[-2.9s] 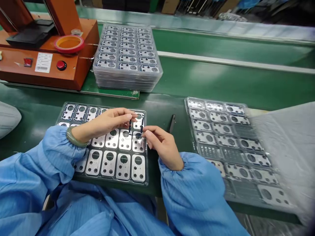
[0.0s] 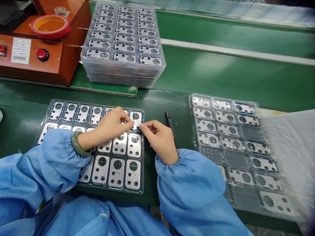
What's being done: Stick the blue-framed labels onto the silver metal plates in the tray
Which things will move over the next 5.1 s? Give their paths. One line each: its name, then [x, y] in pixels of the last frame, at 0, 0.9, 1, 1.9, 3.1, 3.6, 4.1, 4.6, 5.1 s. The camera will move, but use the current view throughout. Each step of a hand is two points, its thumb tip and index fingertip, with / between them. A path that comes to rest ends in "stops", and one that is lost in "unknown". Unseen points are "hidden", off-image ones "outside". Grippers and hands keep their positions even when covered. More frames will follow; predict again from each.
silver metal plate: [136, 120] [136, 120] [136, 120] [136, 120] [136, 120] [136, 120] [138, 118] [146, 114] [143, 118]
blue-framed label: [137, 122] [136, 122] [136, 122] [136, 122] [136, 122] [135, 122] [138, 120] [146, 117] [142, 121]
left hand: [132, 122]/[130, 125] [133, 123]/[131, 126] [133, 123]/[131, 126] [132, 123]/[131, 126] [132, 126]/[129, 125] [132, 125]/[130, 123] [129, 121]/[131, 120] [136, 125]/[139, 114] [138, 125]/[133, 124]
right hand: [141, 124]/[142, 130] [141, 125]/[142, 131] [141, 125]/[142, 131] [140, 126]/[141, 131] [140, 128]/[140, 131] [139, 129]/[141, 130] [141, 125]/[143, 125] [145, 130]/[146, 129] [143, 133]/[143, 132]

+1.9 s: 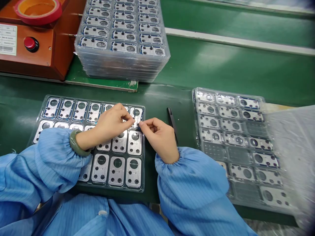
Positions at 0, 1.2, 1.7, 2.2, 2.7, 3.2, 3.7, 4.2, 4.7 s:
silver metal plate: [136, 117] [136, 117] [136, 117] [138, 116] [147, 111] [143, 116] [141, 119] [139, 122] [134, 125]
blue-framed label: [136, 119] [136, 119] [135, 119] [138, 117] [147, 113] [143, 118] [140, 122] [138, 124] [134, 128]
left hand: [132, 120]/[131, 123] [132, 123]/[129, 122] [131, 122]/[129, 120] [129, 118]/[131, 117] [137, 122]/[139, 110] [139, 123]/[133, 122] [135, 121]/[132, 125] [132, 122]/[132, 124] [127, 120]/[133, 122]
right hand: [140, 123]/[141, 128] [140, 125]/[140, 128] [140, 126]/[141, 127] [142, 122]/[143, 122] [146, 127]/[147, 126] [144, 131]/[144, 130] [142, 134]/[142, 133] [139, 136]/[140, 136] [137, 139]/[137, 140]

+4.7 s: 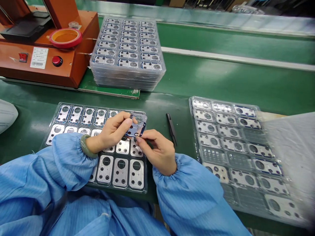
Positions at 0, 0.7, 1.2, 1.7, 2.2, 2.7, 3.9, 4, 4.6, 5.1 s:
silver metal plate: [136, 126] [133, 129] [131, 129] [131, 128] [131, 128] [132, 128] [134, 146] [135, 145] [139, 135] [138, 127]
blue-framed label: [136, 128] [134, 131] [132, 131] [132, 130] [132, 130] [132, 130] [134, 147] [135, 146] [139, 137] [138, 129]
left hand: [130, 120]/[135, 123] [128, 120]/[130, 128] [127, 119]/[128, 127] [127, 117]/[127, 127] [126, 115]/[127, 126] [127, 116]/[129, 126] [131, 134]/[133, 139] [130, 135]/[133, 138] [137, 122]/[132, 128] [134, 116]/[129, 122]
right hand: [139, 138]/[139, 139] [134, 141]/[135, 142] [134, 140]/[134, 141] [138, 140]/[137, 136] [148, 138]/[148, 128] [135, 138]/[135, 144] [137, 139]/[138, 147] [139, 139]/[139, 147] [145, 132]/[145, 142] [142, 140]/[141, 139]

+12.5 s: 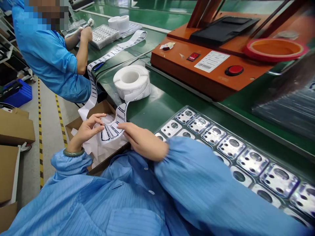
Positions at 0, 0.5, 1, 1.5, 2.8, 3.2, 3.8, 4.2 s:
blue-framed label: [105, 134] [97, 134] [101, 121] [188, 152] hidden hidden [187, 148] [181, 140]
white label backing strip: [118, 123] [119, 127] [115, 117] [122, 117] stops
left hand: [103, 128]/[101, 125] [94, 132]/[94, 130] [91, 119]/[95, 117] [175, 141]/[180, 142] [176, 138]/[178, 130] [184, 144]/[186, 142] [173, 143]/[170, 145] [174, 133]/[169, 137]
right hand: [125, 132]/[115, 127] [105, 125]/[102, 125] [121, 114]/[116, 109] [202, 165]/[197, 154] unknown

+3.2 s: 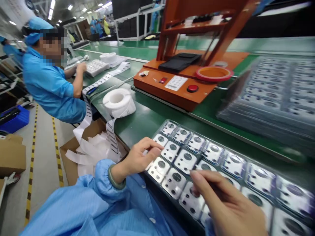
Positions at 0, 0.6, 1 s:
blue-framed label: hidden [165, 155] [161, 148]
left hand: [160, 150]/[164, 149] [154, 151]/[152, 154] [155, 142]/[152, 147]
right hand: [192, 174]/[191, 178] [171, 163]/[168, 167] [168, 152]/[165, 156]

